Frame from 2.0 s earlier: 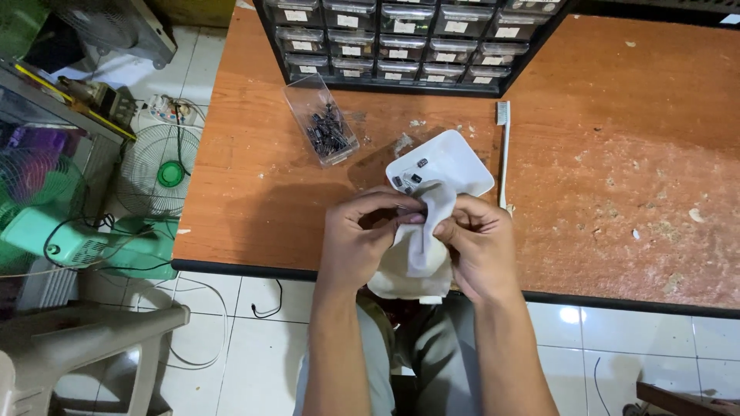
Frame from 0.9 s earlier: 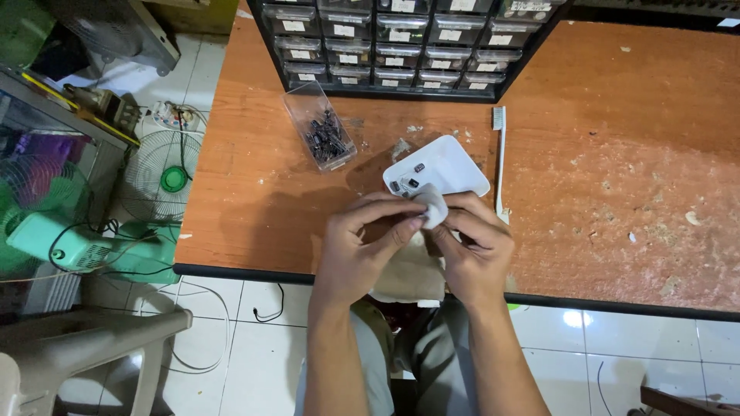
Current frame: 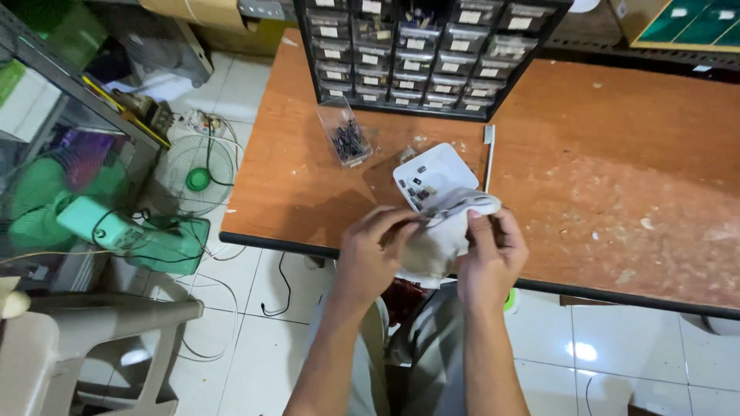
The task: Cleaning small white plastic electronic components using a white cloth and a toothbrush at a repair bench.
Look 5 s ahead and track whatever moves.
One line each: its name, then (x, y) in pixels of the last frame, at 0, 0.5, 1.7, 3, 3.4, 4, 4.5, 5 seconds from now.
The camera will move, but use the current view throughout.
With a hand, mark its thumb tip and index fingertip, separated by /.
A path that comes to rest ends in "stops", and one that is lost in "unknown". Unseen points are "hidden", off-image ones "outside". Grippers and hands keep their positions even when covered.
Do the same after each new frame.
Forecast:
white cloth: (445, 233) (424, 337) outside outside outside outside outside (451, 369)
small black capacitor: (421, 218) (388, 344) hidden hidden outside outside (317, 237) (322, 131)
left hand: (416, 220)/(420, 212) (371, 333)/(379, 322) outside/(384, 398) (353, 415)/outside outside outside outside (320, 140)/(317, 139)
right hand: (473, 211)/(475, 212) (438, 304)/(439, 296) outside/(391, 403) (374, 407)/(372, 393) outside/(348, 408) outside (360, 411)/(354, 415) (461, 278)/(467, 282)

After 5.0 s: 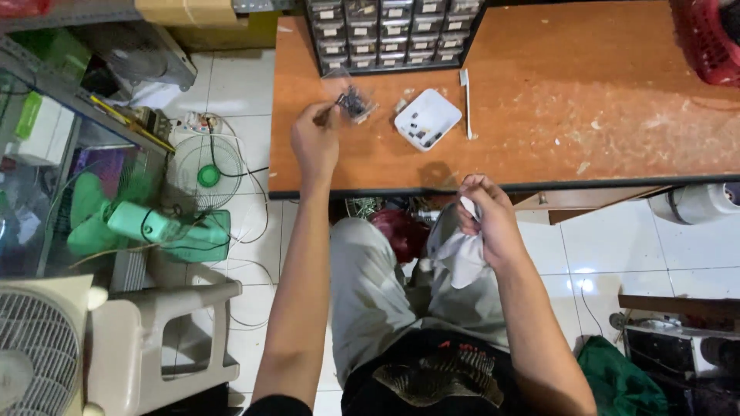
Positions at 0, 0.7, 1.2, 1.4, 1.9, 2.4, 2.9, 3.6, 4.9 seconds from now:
white cloth: (461, 251) (478, 227) (478, 219) (476, 219) (473, 213) (458, 236) (453, 236) (444, 228) (467, 225)
white toothbrush: (467, 103) (463, 121) (470, 125) (475, 123) (487, 123) (456, 168) (438, 166) (432, 157) (463, 139)
small black capacitor: hidden hidden hidden hidden (417, 117) (418, 160) (402, 161) (387, 151) (426, 150)
left hand: (339, 108)/(336, 108) (426, 161)/(427, 154) (427, 163)/(431, 156) (430, 148)/(436, 147) (417, 124)/(416, 110) (422, 163)/(416, 153) (401, 163)/(401, 153) (387, 156)/(384, 147) (422, 150)/(428, 142)
right hand: (460, 186)/(465, 188) (477, 151)/(482, 149) (482, 148)/(481, 148) (485, 148)/(483, 148) (499, 158)/(492, 156) (475, 189)/(465, 185) (464, 186)/(453, 188) (456, 179)/(447, 187) (479, 168)/(469, 166)

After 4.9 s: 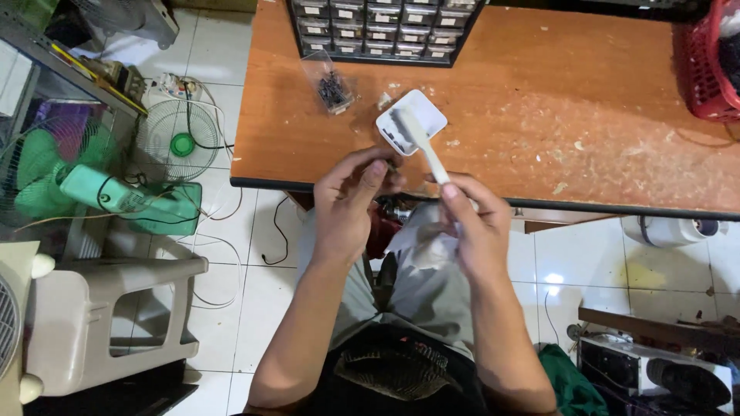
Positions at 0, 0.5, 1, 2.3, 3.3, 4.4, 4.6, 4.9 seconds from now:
white cloth: (428, 246) (442, 217) (453, 231) (400, 175) (400, 176) (408, 184) (411, 191) (416, 201)
white toothbrush: (429, 156) (415, 176) (437, 167) (376, 112) (382, 119) (400, 131) (402, 138) (402, 145)
small black capacitor: (388, 163) (360, 157) (362, 141) (333, 95) (336, 96) (334, 93) (336, 95) (329, 105)
left hand: (383, 163)/(393, 152) (371, 158)/(368, 145) (356, 143)/(331, 144) (334, 93)/(314, 113) (338, 99)/(326, 114) (335, 94)/(330, 101) (340, 99)/(336, 93) (333, 106)/(332, 93)
right hand: (447, 186)/(438, 181) (436, 194)/(434, 182) (462, 185)/(456, 177) (403, 136)/(397, 129) (406, 146)/(400, 139) (420, 155)/(416, 151) (422, 162)/(416, 157) (421, 168)/(415, 162)

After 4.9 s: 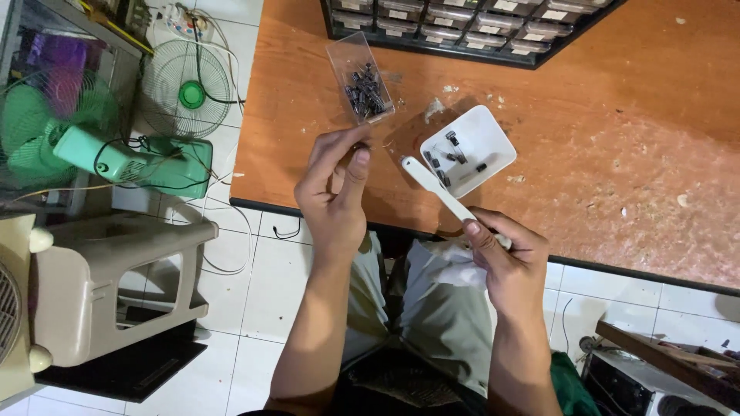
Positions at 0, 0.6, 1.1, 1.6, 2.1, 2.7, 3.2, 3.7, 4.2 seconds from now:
white cloth: (457, 265) (465, 293) (517, 223) (493, 224) (416, 274) (426, 254) (420, 240) (418, 254) (447, 216)
white toothbrush: (452, 202) (451, 218) (542, 105) (538, 136) stops
small black capacitor: (361, 146) (386, 198) (370, 193) (419, 211) (419, 222) (419, 235) (415, 229) (415, 224) hidden
left hand: (367, 150)/(367, 126) (391, 195)/(364, 188) (382, 196)/(358, 193) (418, 217)/(413, 202) (420, 256)/(399, 240) (421, 238)/(399, 223) (408, 231)/(400, 204) (415, 222)/(410, 212) (402, 192)/(396, 181)
right hand: (470, 222)/(463, 212) (472, 236)/(465, 234) (549, 135)/(554, 135) (529, 202)/(529, 195) (423, 258)/(423, 249) (433, 224)/(428, 220) (420, 236)/(436, 214) (417, 235)/(420, 224) (492, 186)/(500, 175)

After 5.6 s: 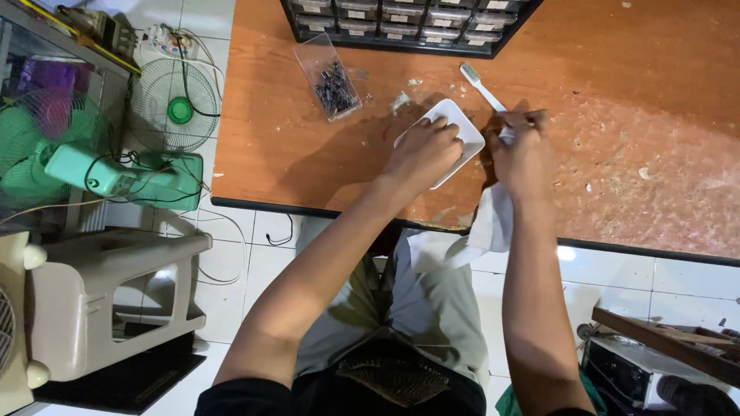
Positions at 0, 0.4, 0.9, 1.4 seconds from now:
white cloth: (476, 231) (479, 229) (455, 256) (409, 319)
white toothbrush: (490, 98) (493, 100) (476, 159) (390, 254)
small black capacitor: hidden (442, 133) (375, 155) (344, 209)
left hand: (447, 155)/(449, 155) (433, 142)/(444, 128) (367, 167)/(371, 150) (340, 222)/(338, 198)
right hand: (492, 135)/(496, 120) (498, 120)/(505, 107) (483, 183)/(480, 162) (401, 267)/(405, 238)

